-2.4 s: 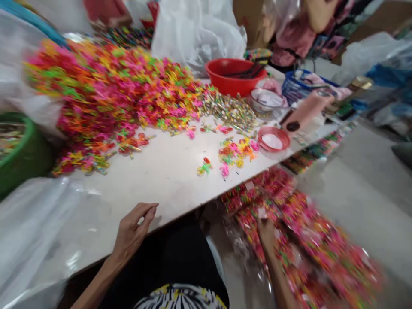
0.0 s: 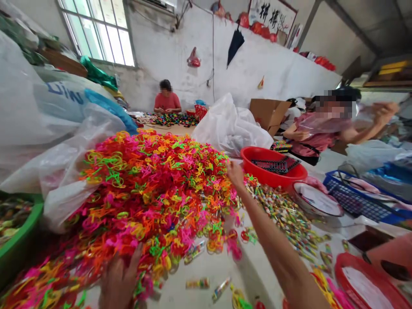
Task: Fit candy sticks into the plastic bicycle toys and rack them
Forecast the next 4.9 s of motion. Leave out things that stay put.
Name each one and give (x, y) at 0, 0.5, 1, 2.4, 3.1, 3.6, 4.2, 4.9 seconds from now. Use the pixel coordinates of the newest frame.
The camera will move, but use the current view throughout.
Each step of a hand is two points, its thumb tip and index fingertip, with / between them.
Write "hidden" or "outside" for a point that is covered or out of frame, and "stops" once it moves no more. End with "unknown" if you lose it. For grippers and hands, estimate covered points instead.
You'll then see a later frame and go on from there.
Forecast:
right hand: (222, 167)/(223, 164) (210, 166)/(211, 171) (200, 209)/(201, 213) outside/(242, 308) outside outside outside outside

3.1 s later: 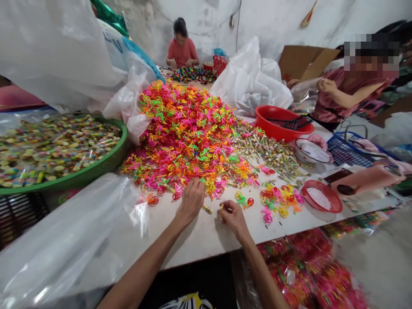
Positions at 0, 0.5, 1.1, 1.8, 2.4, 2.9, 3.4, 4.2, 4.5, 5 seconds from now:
pink toy bicycle with red and yellow wheels: hidden (219, 179) (197, 216) (190, 221) (165, 225) (150, 211) stops
candy stick: (223, 206) (230, 205) (200, 212) (191, 218) (168, 221) stops
pink toy bicycle with red wheels: hidden hidden hidden hidden (175, 190) (178, 187) (187, 214) (185, 220) (183, 222) (178, 228)
candy stick: hidden hidden hidden hidden (197, 205) (200, 203) (193, 210) (190, 221) (188, 223) (188, 226)
left hand: (207, 191)/(209, 189) (219, 182)/(220, 179) (201, 215)/(201, 220) (197, 222)/(202, 222) (171, 219)/(173, 215) (182, 191)/(183, 193) (190, 217)/(190, 213) (188, 222)/(192, 209) (186, 224)/(191, 212) (184, 229)/(187, 226)
right hand: (221, 207)/(222, 205) (228, 204)/(230, 203) (207, 213)/(208, 213) (205, 213)/(206, 221) (195, 209)/(192, 206) (201, 197)/(200, 197) (194, 213)/(192, 209) (196, 215)/(195, 220) (194, 217)/(195, 221) (185, 226)/(188, 229)

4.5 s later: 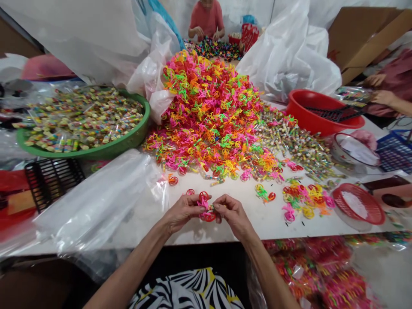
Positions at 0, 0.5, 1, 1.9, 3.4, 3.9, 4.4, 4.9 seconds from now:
pink toy bicycle with red wheels: (205, 207) (201, 212) (189, 203) (172, 189) stops
yellow toy bicycle: hidden hidden hidden (209, 180) (208, 196) (209, 198) (198, 209) (180, 192)
candy stick: hidden hidden (205, 169) (214, 181) (214, 195) (213, 197) (201, 211) (168, 193)
left hand: (208, 209)/(212, 198) (205, 214)/(207, 211) (184, 175)/(191, 169) (211, 182)/(212, 173) (208, 194)/(208, 191) (210, 197)/(211, 193) (199, 209)/(197, 208) (182, 183)/(187, 176)
right hand: (216, 203)/(216, 207) (206, 211)/(208, 214) (211, 177)/(209, 178) (214, 181)/(215, 182) (218, 192)/(213, 191) (218, 196)/(215, 195) (203, 208)/(203, 210) (230, 193)/(230, 191)

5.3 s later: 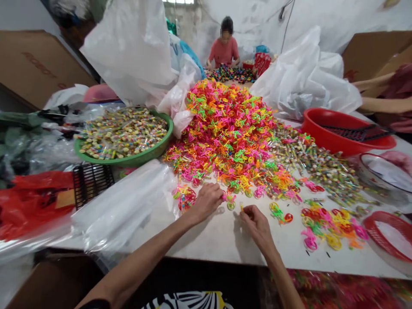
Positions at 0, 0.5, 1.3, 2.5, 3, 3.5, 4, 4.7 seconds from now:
pink toy bicycle with green wheel: (219, 196) (225, 216) (230, 223) (195, 196) (195, 196) (195, 196) (195, 196) hidden
candy stick: (242, 209) (232, 221) (234, 222) (196, 207) stops
orange toy bicycle with red and green wheels: (230, 200) (230, 200) (230, 200) (233, 206) (231, 216) (237, 222) (241, 229) (237, 232)
candy stick: hidden hidden hidden (257, 207) (239, 216) (241, 226) (241, 229) (237, 231)
left hand: (224, 197)/(223, 200) (228, 215)/(226, 216) (230, 221)/(227, 220) (235, 200)/(236, 206) (232, 218)/(236, 206) (239, 226)/(237, 196) (240, 231)/(244, 200) (234, 231)/(247, 209)
right hand: (241, 212)/(242, 214) (232, 225)/(228, 220) (241, 220)/(238, 220) (262, 202)/(262, 200) (245, 215)/(241, 213) (249, 218)/(243, 220) (249, 223)/(244, 225) (244, 224)/(241, 230)

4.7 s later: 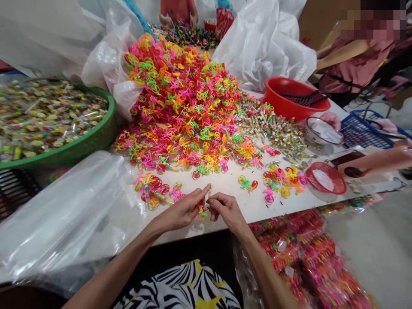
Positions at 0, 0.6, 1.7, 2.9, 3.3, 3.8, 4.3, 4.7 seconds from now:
orange toy bicycle with red and green wheels: (201, 209) (188, 209) stops
candy stick: (205, 207) (192, 202) (192, 201) (192, 201) (192, 201) (192, 201) hidden hidden
green toy bicycle with red wheels: (200, 172) (200, 172) (198, 177) (207, 198) (204, 202) (183, 187) (177, 187) (177, 187)
candy stick: (209, 191) (209, 191) (231, 178) (214, 198) (210, 202) hidden hidden hidden
yellow toy bicycle with green wheels: hidden hidden hidden hidden hidden hidden (207, 159) (204, 171)
candy stick: hidden hidden hidden hidden hidden hidden (233, 158) (221, 177)
left hand: (201, 208)/(213, 185) (182, 205)/(198, 185) (203, 177)/(198, 170) (208, 200)/(209, 178) (207, 203)/(207, 181) (186, 182)/(189, 170) (212, 170)/(215, 160) (207, 175)/(209, 168)
right hand: (210, 199)/(208, 205) (200, 197)/(196, 200) (233, 175)/(229, 178) (217, 194)/(214, 196) (212, 195)/(212, 200) (236, 163)/(234, 163) (237, 163)/(237, 160) (226, 177)/(222, 175)

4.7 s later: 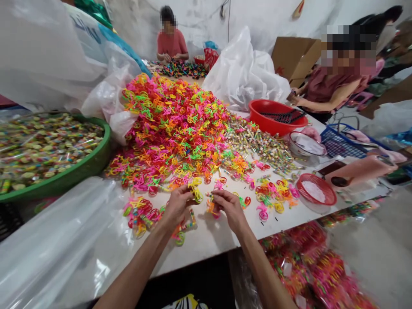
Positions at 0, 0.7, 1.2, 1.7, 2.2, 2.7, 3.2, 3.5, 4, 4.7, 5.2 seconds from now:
yellow toy bicycle with green wheels: (195, 191) (202, 213) (199, 217) (190, 223) (180, 210) (174, 202) stops
candy stick: (211, 197) (209, 210) (206, 214) (198, 220) hidden hidden hidden hidden hidden hidden hidden
orange toy bicycle with pink wheel: (212, 206) (212, 206) (212, 206) (212, 206) (212, 206) (212, 206) (207, 207) (208, 209) (205, 215) (179, 219) hidden
candy stick: hidden hidden hidden hidden hidden (229, 173) (220, 203) (214, 209) (213, 216) hidden hidden
green toy bicycle with red and yellow wheels: (243, 202) (243, 202) (243, 202) (243, 202) (243, 202) (243, 202) (243, 202) (243, 202) (243, 202) (234, 201) (212, 199)
left hand: (197, 195)/(199, 188) (203, 210)/(203, 212) (202, 215)/(200, 216) (195, 223)/(194, 221) (185, 204)/(184, 200) (215, 203)/(211, 201) (209, 208)/(203, 203) (209, 211)/(204, 207) (208, 217)/(206, 213) (211, 202)/(218, 194) (214, 198)/(213, 201)
right hand: (215, 195)/(213, 194) (213, 207)/(210, 209) (210, 210)/(209, 217) (202, 218)/(202, 230) (221, 215)/(219, 214) (235, 175)/(231, 175) (220, 202)/(222, 199) (217, 207)/(219, 202) (216, 217)/(217, 211) (242, 201)/(242, 198) (226, 164)/(223, 163)

